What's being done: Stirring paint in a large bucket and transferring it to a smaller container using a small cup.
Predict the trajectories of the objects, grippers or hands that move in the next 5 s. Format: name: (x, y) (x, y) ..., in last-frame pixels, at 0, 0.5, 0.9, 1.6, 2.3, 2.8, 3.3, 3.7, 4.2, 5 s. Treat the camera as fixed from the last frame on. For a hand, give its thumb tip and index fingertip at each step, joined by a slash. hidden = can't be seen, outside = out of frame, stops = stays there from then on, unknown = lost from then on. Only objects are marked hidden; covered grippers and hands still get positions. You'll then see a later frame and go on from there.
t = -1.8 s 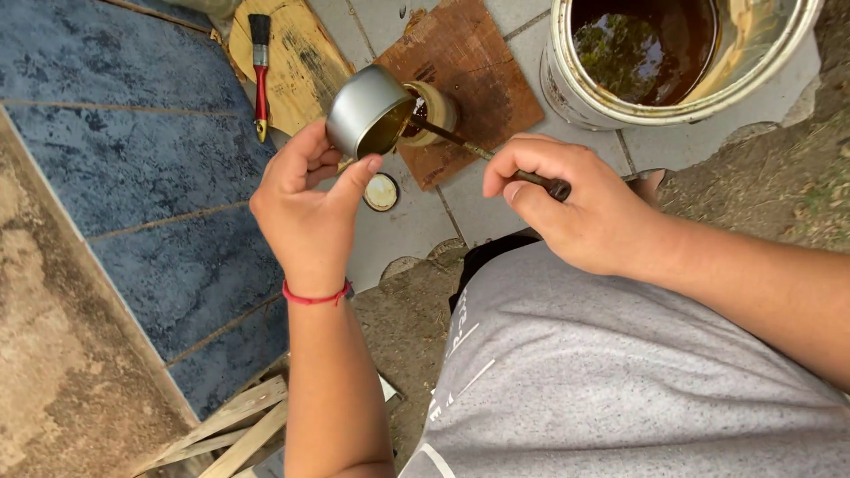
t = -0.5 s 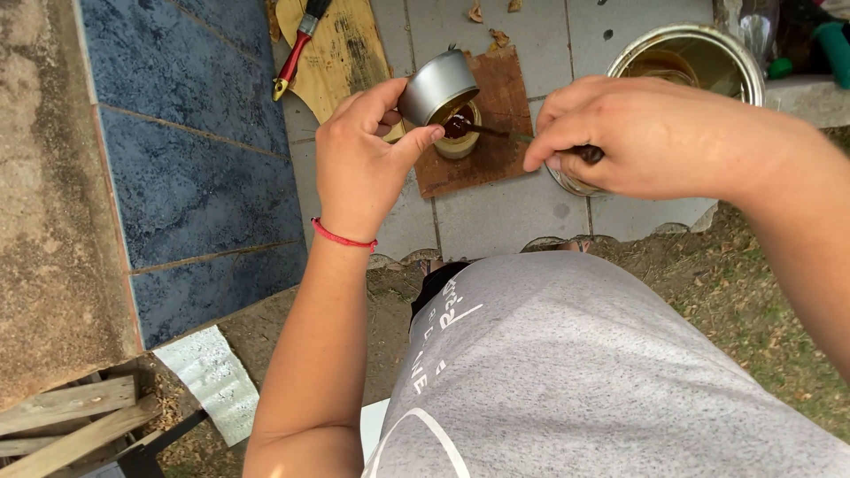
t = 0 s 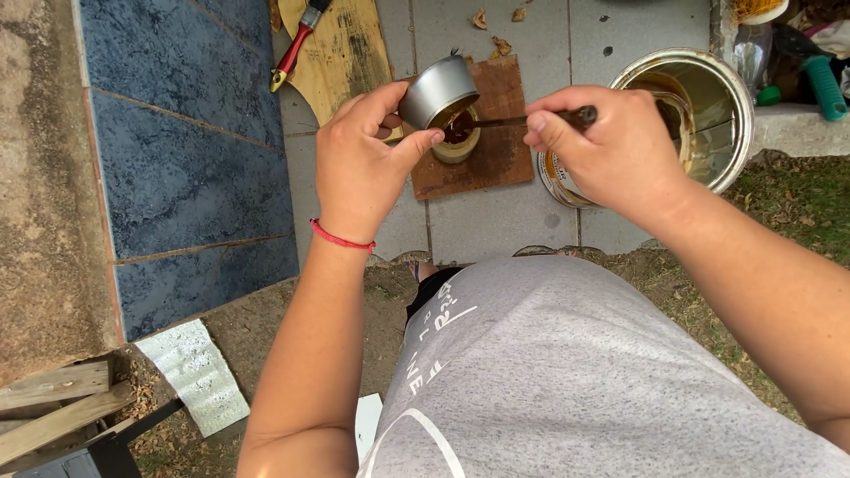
small silver tin can: (440, 93) (447, 91) (440, 100) (461, 95) (459, 94) (465, 95) (463, 101) (464, 104) (463, 112) (461, 119)
thin paint-coated stirring stick: (521, 121) (538, 124) (552, 178) (542, 183) (555, 178) (549, 176) (548, 183) (548, 196) (537, 192) (523, 202)
left hand: (437, 137)/(413, 89) (445, 133)/(423, 88) (440, 141)/(409, 97) (458, 139)/(421, 96) (456, 136)/(418, 97) (463, 137)/(422, 93) (458, 146)/(421, 101) (461, 150)/(424, 101) (455, 152)/(429, 101) (445, 156)/(429, 101)
right hand: (532, 118)/(528, 113) (542, 113)/(553, 120) (576, 213)/(567, 193) (560, 221)/(546, 206) (568, 219)/(553, 203) (560, 215)/(549, 202) (560, 219)/(547, 203) (564, 235)/(551, 219) (550, 223)/(537, 207) (531, 230)/(518, 217)

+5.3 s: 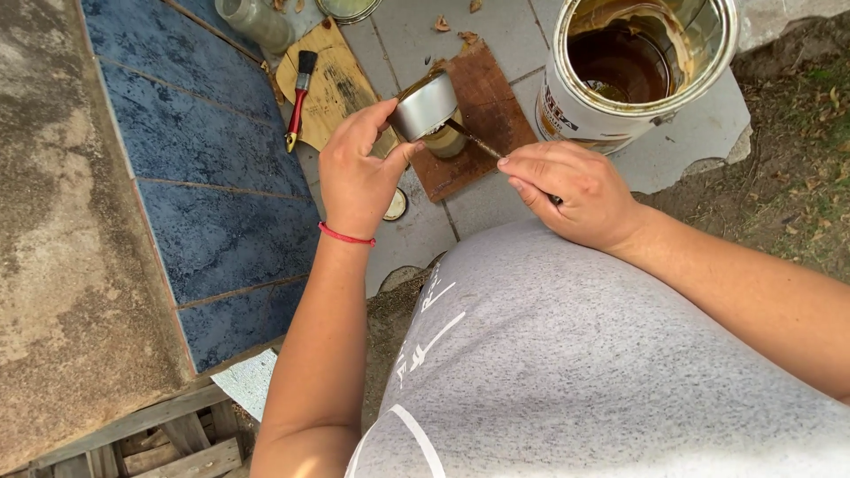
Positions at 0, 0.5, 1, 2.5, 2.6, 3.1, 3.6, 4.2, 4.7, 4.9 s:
thin paint-coated stirring stick: (499, 158) (506, 156) (494, 168) (497, 181) (498, 176) (502, 164) (499, 171) (500, 165) (508, 160) (497, 170)
right hand: (511, 178)/(498, 169) (519, 178)/(504, 171) (510, 189)/(495, 185) (522, 214)/(499, 208) (522, 209)/(498, 203) (522, 205)/(503, 195) (522, 207)/(507, 204) (522, 207)/(519, 208) (524, 203)/(524, 204) (515, 209)/(516, 209)

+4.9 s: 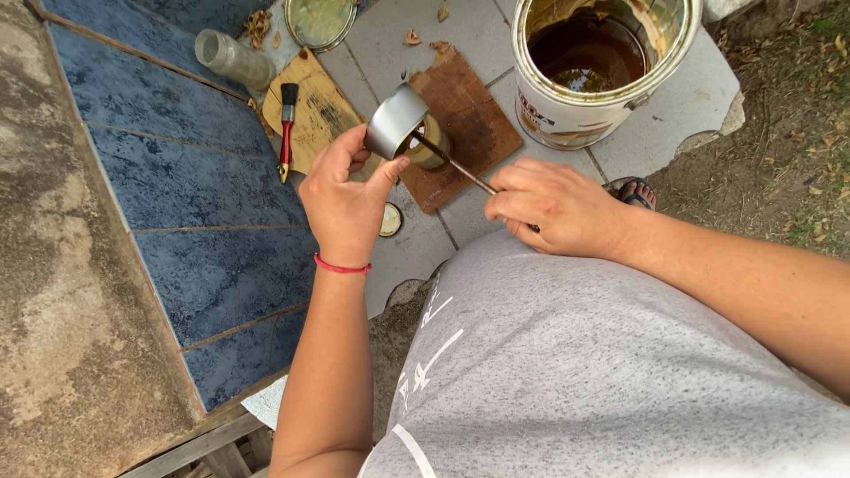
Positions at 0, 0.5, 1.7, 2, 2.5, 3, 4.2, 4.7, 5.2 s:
small silver tin can: (397, 122) (397, 120) (398, 126) (388, 126) (385, 127) (393, 128) (385, 125) (378, 129) (367, 122)
thin paint-coated stirring stick: (474, 178) (486, 169) (477, 178) (474, 182) (476, 184) (482, 178) (468, 171) (469, 166) (481, 149)
left hand: (405, 160)/(362, 130) (408, 158)/(363, 127) (408, 164)/(366, 130) (400, 164)/(355, 131) (395, 165)/(350, 132) (402, 164)/(360, 130) (397, 165)/(352, 134) (390, 166)/(345, 137) (372, 160)/(330, 134)
right hand: (496, 215)/(499, 214) (504, 210)/(508, 209) (496, 210)/(501, 213) (496, 215)/(495, 218) (500, 217)/(504, 222) (505, 213)/(510, 219) (482, 195)/(484, 209) (488, 188)/(487, 204) (506, 170)/(497, 188)

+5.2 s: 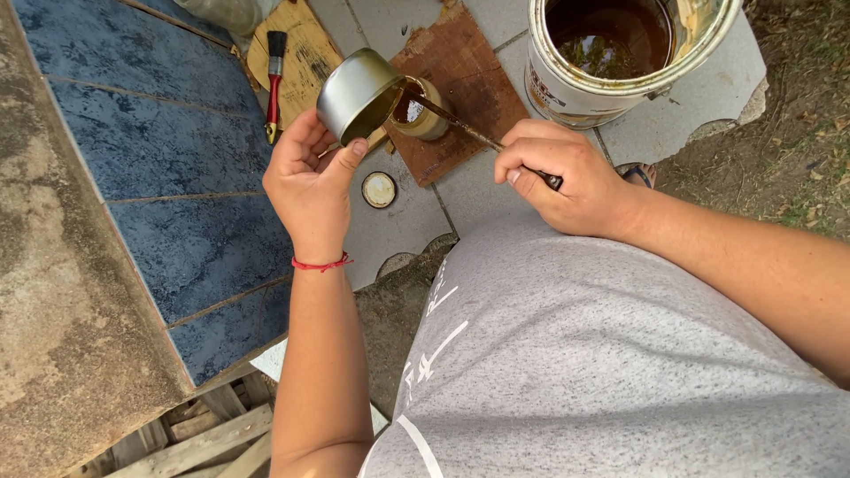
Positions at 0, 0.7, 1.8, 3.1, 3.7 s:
small silver tin can: (361, 97) (383, 124) (364, 151) (344, 146) (351, 177)
thin paint-coated stirring stick: (483, 139) (510, 68) (473, 107) (494, 113) (479, 112)
left hand: (365, 140)/(320, 109) (366, 162)/(356, 143) (370, 186)/(326, 166) (373, 177)/(323, 170) (357, 206)/(311, 185)
right hand: (508, 165)/(497, 183) (548, 83)/(535, 105) (520, 131)/(506, 152) (527, 123)/(513, 153) (530, 133)/(511, 155)

